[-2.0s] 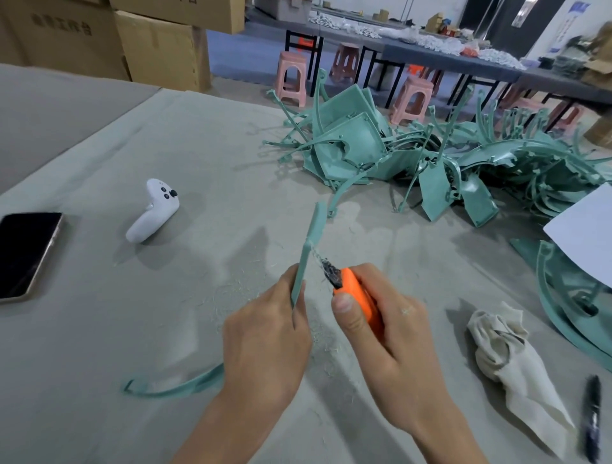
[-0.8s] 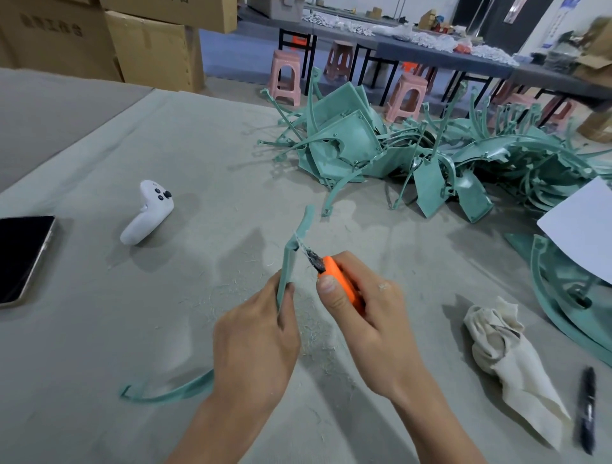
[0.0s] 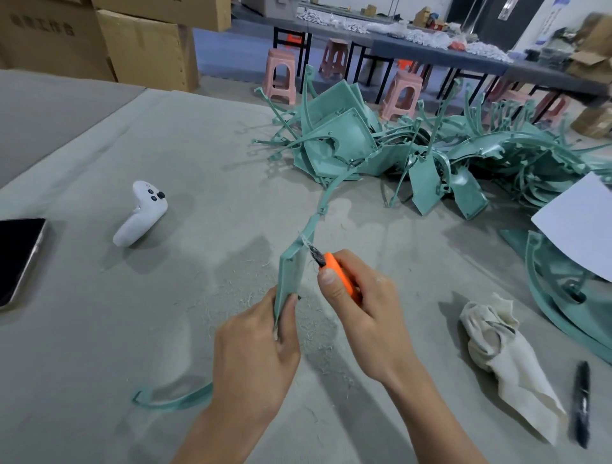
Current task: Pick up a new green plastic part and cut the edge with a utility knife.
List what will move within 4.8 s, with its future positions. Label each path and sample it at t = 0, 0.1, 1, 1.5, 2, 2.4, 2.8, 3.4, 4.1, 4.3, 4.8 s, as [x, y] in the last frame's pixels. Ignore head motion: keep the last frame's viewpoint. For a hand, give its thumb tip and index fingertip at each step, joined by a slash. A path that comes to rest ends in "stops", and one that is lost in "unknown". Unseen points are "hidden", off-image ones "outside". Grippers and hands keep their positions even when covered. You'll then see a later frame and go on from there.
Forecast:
green plastic part: [289, 273] [286, 272] [295, 281] [287, 272] [298, 279] [297, 281] [289, 287] [286, 284] [270, 277] [287, 279] [279, 277]
orange utility knife: [341, 277] [337, 277] [355, 271] [342, 272] [359, 264] [358, 258] [357, 255] [352, 279] [324, 301] [353, 281] [344, 281]
left hand: [294, 295]/[288, 323] [290, 296]/[282, 319] [295, 300]/[288, 326] [293, 291]/[285, 317] [301, 299]/[294, 324] [301, 305]/[290, 337] [291, 309]/[273, 345] [281, 305]/[270, 324] [280, 294]/[268, 326] [292, 301]/[283, 343] [285, 299]/[277, 340]
right hand: [320, 265]/[331, 293] [314, 264]/[324, 292] [333, 255]/[342, 285] [320, 259]/[330, 287] [341, 249]/[347, 280] [339, 244]/[345, 274] [341, 240]/[352, 267] [354, 235]/[328, 264] [328, 269]/[310, 313] [352, 227]/[332, 269] [337, 229]/[322, 275]

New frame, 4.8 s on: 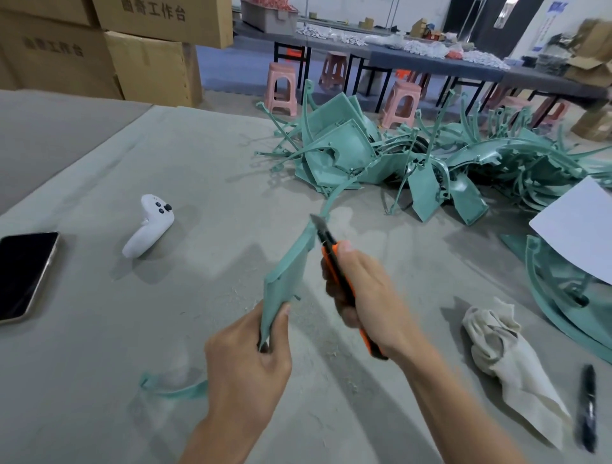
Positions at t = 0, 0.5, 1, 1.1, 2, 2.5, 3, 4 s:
green plastic part: [282, 284] [284, 284] [284, 288] [282, 287] [272, 290] [297, 286] [304, 296] [299, 295]
orange utility knife: [345, 287] [346, 297] [338, 310] [335, 312] [381, 264] [425, 313] [380, 325] [376, 300]
left hand: [288, 305]/[281, 345] [289, 305]/[272, 343] [284, 311]/[271, 341] [283, 309]/[270, 335] [272, 309]/[258, 345] [269, 319]/[280, 286] [265, 325]/[290, 284] [257, 332]/[280, 286]
right hand: [337, 237]/[324, 282] [338, 254]/[329, 299] [330, 260]/[323, 310] [325, 268]/[319, 319] [383, 260]/[377, 291] [410, 309]/[410, 313] [328, 314]/[349, 325] [348, 260]/[339, 292]

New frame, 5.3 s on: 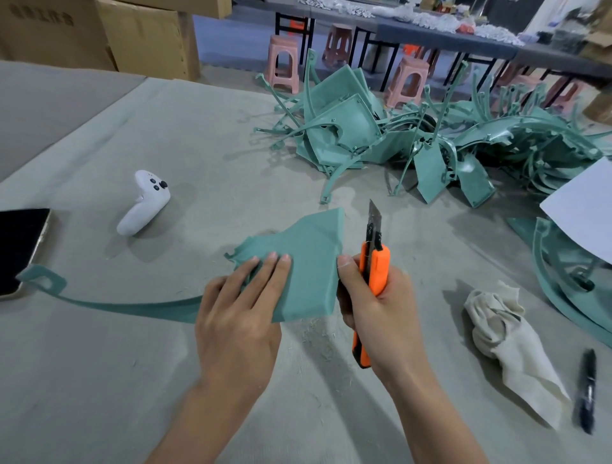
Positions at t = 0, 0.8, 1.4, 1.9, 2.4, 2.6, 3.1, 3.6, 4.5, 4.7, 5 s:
green plastic part: [296, 268] [295, 269] [301, 265] [297, 263] [322, 262] [325, 257] [337, 245] [333, 247] [284, 265] stops
orange utility knife: [373, 279] [375, 294] [390, 294] [407, 295] [420, 300] [412, 298] [413, 305] [397, 311] [348, 243] [345, 244] [344, 250]
left hand: [255, 308]/[276, 255] [253, 309]/[275, 255] [264, 306]/[284, 251] [252, 300]/[278, 247] [248, 270]/[225, 222] [291, 265]/[291, 239] [331, 278]/[338, 263] [305, 269]/[331, 262] [286, 275]/[278, 293] [287, 276]/[277, 309] [287, 277]/[282, 301]
right hand: [340, 255]/[359, 300] [333, 263]/[340, 302] [350, 277]/[344, 279] [370, 288]/[364, 261] [385, 266]/[409, 284] [380, 267]/[399, 283] [388, 265]/[400, 281] [379, 274]/[403, 290] [330, 241]/[337, 255] [327, 240]/[337, 253] [323, 252]/[342, 273]

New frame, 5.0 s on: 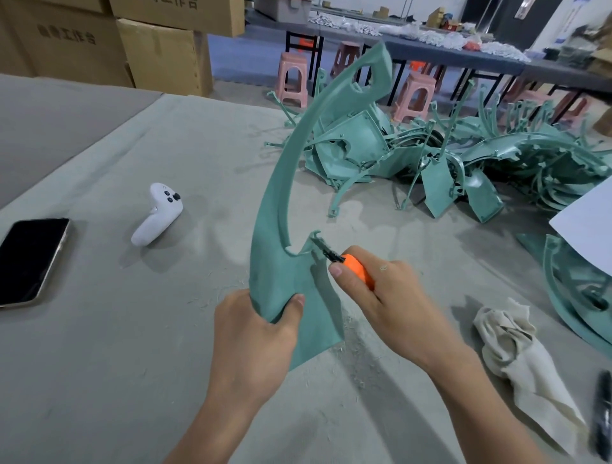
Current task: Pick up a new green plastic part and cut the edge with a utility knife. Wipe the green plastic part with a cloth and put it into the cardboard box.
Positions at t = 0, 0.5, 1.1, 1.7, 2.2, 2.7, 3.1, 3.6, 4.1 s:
green plastic part: [295, 282] [295, 285] [293, 285] [289, 281] [293, 274] [319, 318] [318, 357] [303, 316] [312, 315]
orange utility knife: [357, 270] [358, 273] [351, 279] [347, 297] [463, 339] [480, 391] stops
white cloth: [523, 365] [523, 365] [523, 365] [523, 365] [523, 365] [504, 337] [336, 272] [342, 271] [402, 324]
left hand: [296, 291]/[291, 315] [297, 293]/[290, 317] [296, 295]/[290, 321] [296, 289]/[286, 320] [294, 290]/[276, 329] [316, 318]/[324, 298] [344, 333]/[344, 303] [309, 311]/[314, 292] [308, 308]/[309, 287]
right hand: [333, 267]/[351, 288] [334, 266]/[355, 290] [332, 273]/[350, 300] [326, 289]/[336, 316] [450, 338]/[465, 341] [510, 347]/[514, 327] [327, 280]/[314, 256] [331, 273]/[334, 280] [401, 281]/[399, 295]

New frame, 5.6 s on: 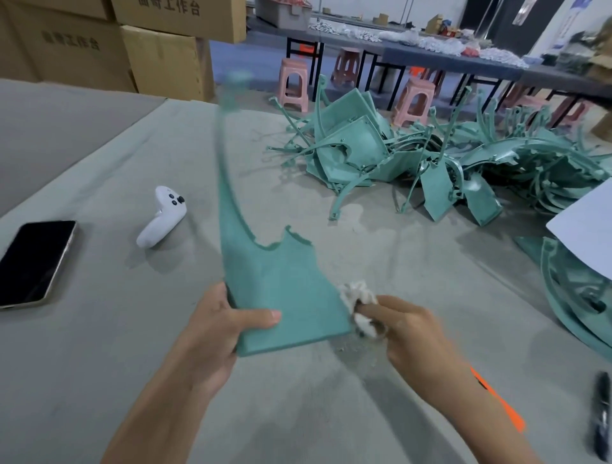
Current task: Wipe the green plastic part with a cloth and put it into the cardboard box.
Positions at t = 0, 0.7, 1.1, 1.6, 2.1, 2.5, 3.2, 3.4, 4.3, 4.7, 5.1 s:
green plastic part: [282, 292] [323, 245] [282, 259] [304, 294] [326, 356] [297, 347] [305, 271] [287, 254] [325, 262] [316, 265] [281, 281]
white cloth: [360, 306] [308, 271] [310, 305] [379, 251] [254, 276] [420, 131] [337, 349] [298, 367] [389, 287] [372, 182] [364, 197]
left hand: [281, 326]/[290, 283] [304, 278]/[317, 262] [257, 263]/[280, 268] [275, 273]/[296, 270] [298, 307]/[307, 307] [283, 312]/[283, 339] [272, 266]/[279, 249] [253, 249]/[259, 238] [290, 340]/[275, 327] [280, 336]/[255, 348] [274, 314]/[274, 340]
right hand: [392, 327]/[347, 305] [325, 303]/[294, 257] [309, 327]/[282, 331] [404, 285]/[366, 262] [304, 272]/[284, 275] [439, 142]/[418, 135] [359, 282]/[335, 271] [298, 320]/[286, 309] [374, 198]/[362, 235] [348, 216]/[346, 210] [343, 262]/[342, 225]

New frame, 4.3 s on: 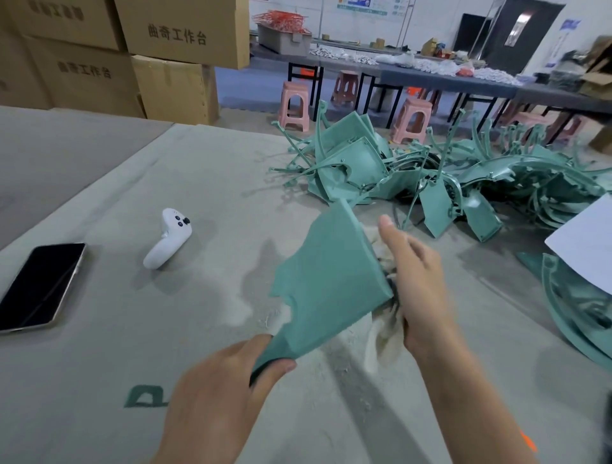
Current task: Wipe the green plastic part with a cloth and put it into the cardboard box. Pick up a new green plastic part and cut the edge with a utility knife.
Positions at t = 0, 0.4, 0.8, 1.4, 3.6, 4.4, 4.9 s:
green plastic part: [327, 282] [319, 284] [284, 301] [300, 308] hidden hidden hidden
white cloth: [384, 311] [367, 215] [366, 230] [305, 255] hidden hidden [468, 337]
left hand: [293, 361]/[279, 347] [284, 356]/[259, 369] [277, 334]/[278, 361] [279, 355]/[293, 388] unknown
right hand: [373, 220]/[363, 255] [348, 237]/[346, 232] [344, 282]/[343, 247] [338, 285]/[305, 248] unknown

